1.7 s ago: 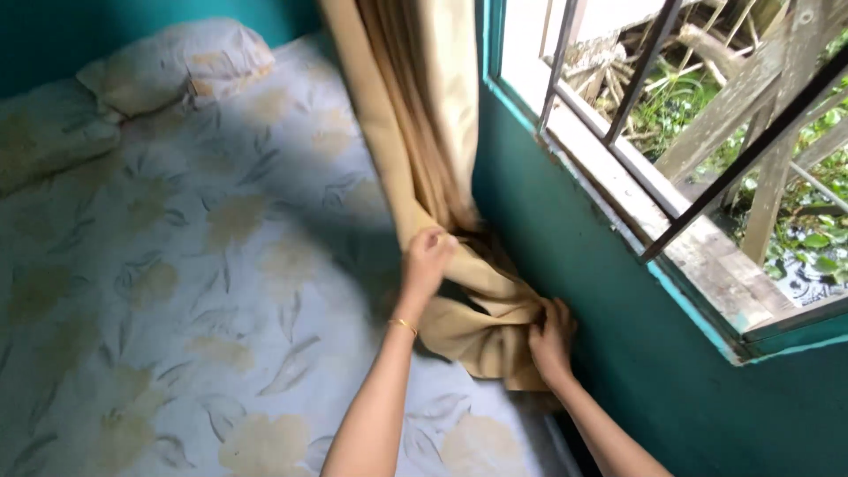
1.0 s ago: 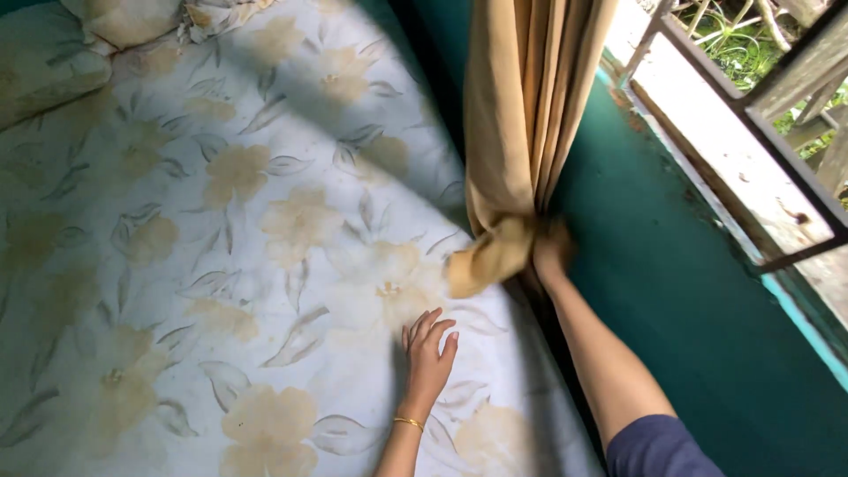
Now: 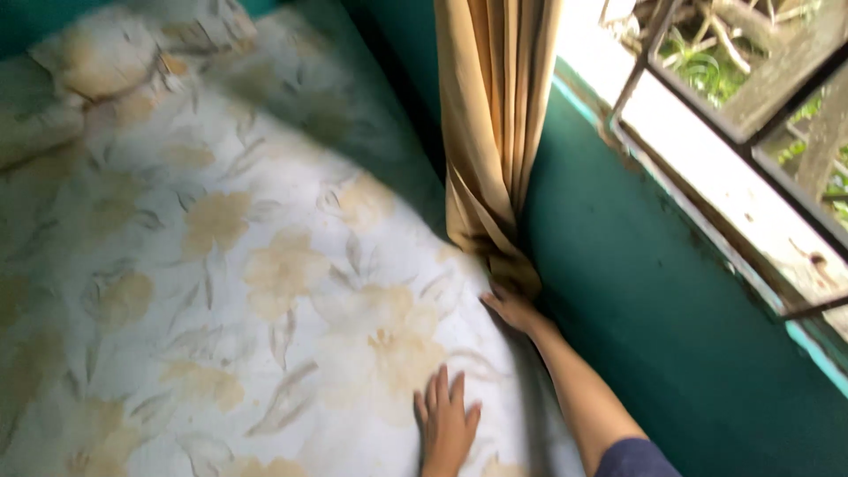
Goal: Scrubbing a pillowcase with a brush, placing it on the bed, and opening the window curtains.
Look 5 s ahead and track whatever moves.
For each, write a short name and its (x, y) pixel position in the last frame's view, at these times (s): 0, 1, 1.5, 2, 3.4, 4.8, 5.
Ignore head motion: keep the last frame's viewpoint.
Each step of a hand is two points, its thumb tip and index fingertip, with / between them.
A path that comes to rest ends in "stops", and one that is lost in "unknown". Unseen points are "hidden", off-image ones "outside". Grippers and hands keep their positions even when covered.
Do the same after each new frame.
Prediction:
white-framed glass window panel: hidden outside outside hidden outside outside (799, 75)
left hand: (478, 407)/(460, 373) (563, 130)/(534, 83) (565, 104)/(571, 87) (563, 121)/(561, 87) (559, 114)/(553, 96) (515, 154)/(513, 135) (458, 311)/(435, 271)
right hand: (480, 294)/(491, 278) outside outside unknown

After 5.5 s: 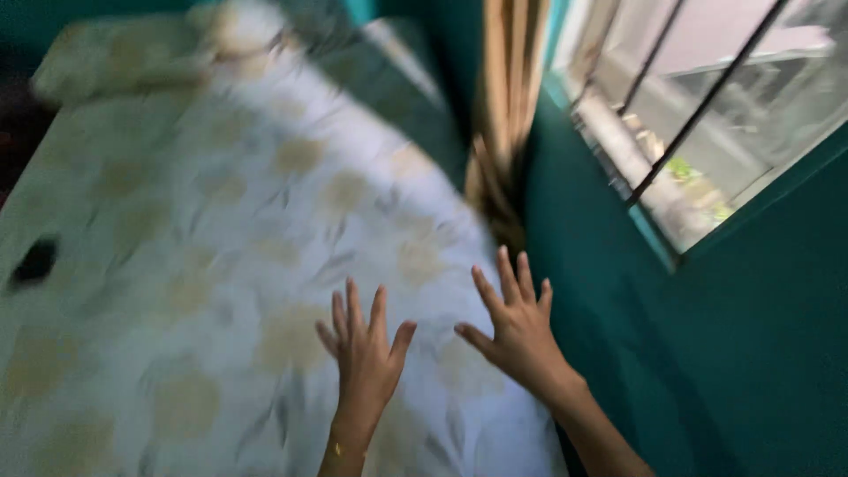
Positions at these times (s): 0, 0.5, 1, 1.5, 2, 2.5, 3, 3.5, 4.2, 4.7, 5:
left hand: (409, 322)/(375, 288) (248, 461)/(192, 438) outside outside outside outside outside outside outside outside outside
right hand: (459, 328)/(476, 267) (322, 424)/(324, 345) outside/(131, 406) (2, 459)/(7, 383) outside outside outside outside outside outside outside

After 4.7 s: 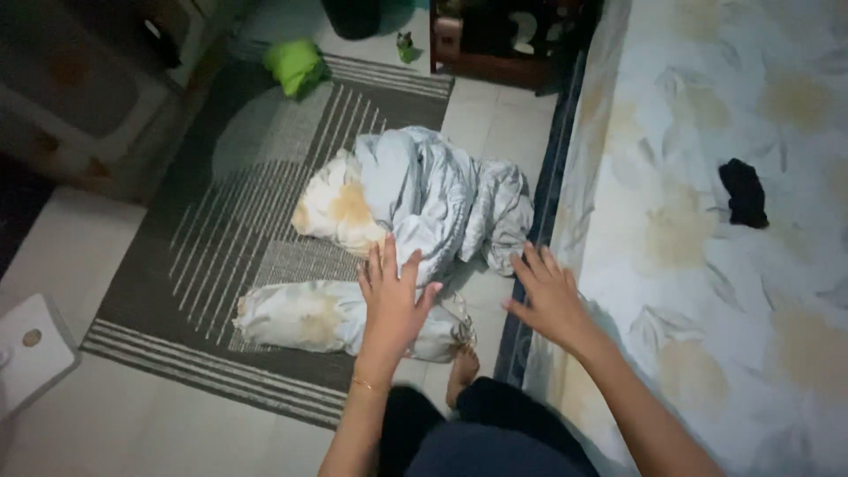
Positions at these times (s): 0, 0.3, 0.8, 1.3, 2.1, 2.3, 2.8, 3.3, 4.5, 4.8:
crumpled pale blue sheet: (444, 199) (444, 199) (444, 199) (444, 199) (489, 190) (506, 197) (490, 182) stops
white pillow in yellow floral pillowcase: (338, 205) (338, 205) (338, 205) (338, 205) (338, 205) (338, 205) (412, 169) (398, 175) (469, 134) (464, 138)
left hand: (436, 285)/(416, 250) (413, 260)/(394, 229) (395, 205)/(375, 183) (375, 200)/(353, 185) (417, 225)/(405, 211) (420, 229)/(408, 213) (422, 230)/(411, 213) (393, 249)/(380, 238) (451, 127)/(431, 108) (475, 118)/(465, 84)
right hand: (505, 303)/(517, 254) (502, 263)/(515, 216) (487, 225)/(491, 184) (440, 203)/(435, 173) (430, 242)/(420, 222) (493, 231)/(497, 200) (425, 199)/(428, 181) (443, 214)/(455, 213) (589, 126)/(605, 99) (537, 137)/(555, 98)

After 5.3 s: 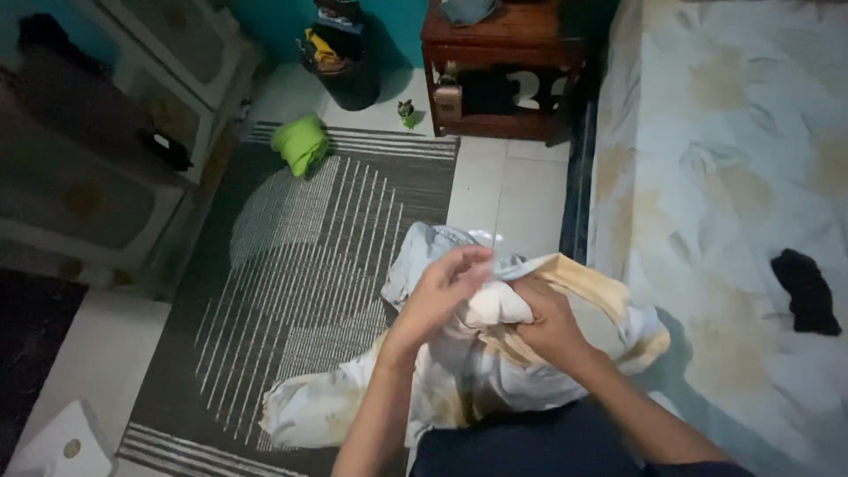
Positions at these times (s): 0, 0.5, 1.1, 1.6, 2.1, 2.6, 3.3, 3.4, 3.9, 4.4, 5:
white pillow in yellow floral pillowcase: (517, 338) (512, 331) (516, 297) (626, 307) (600, 300) (609, 272) (567, 260) (602, 260) (609, 329) outside (710, 218)
left hand: (477, 283)/(486, 257) (443, 266)/(442, 251) (480, 227)/(475, 249) (514, 289)/(516, 247) (513, 285)/(511, 268) (496, 277)/(485, 258) (423, 214)/(430, 215) (453, 226)/(457, 227) (494, 250)/(469, 261) (555, 250)/(562, 235) (482, 277)/(486, 269)
right hand: (505, 324)/(499, 293) (492, 341)/(489, 312) (503, 303)/(503, 271) (530, 281)/(528, 263) (511, 292)/(524, 269) (520, 262)/(528, 238) (642, 270)/(676, 255) (627, 261)/(660, 228) (547, 272)/(555, 243) (730, 288)/(741, 286) (570, 299)/(580, 278)

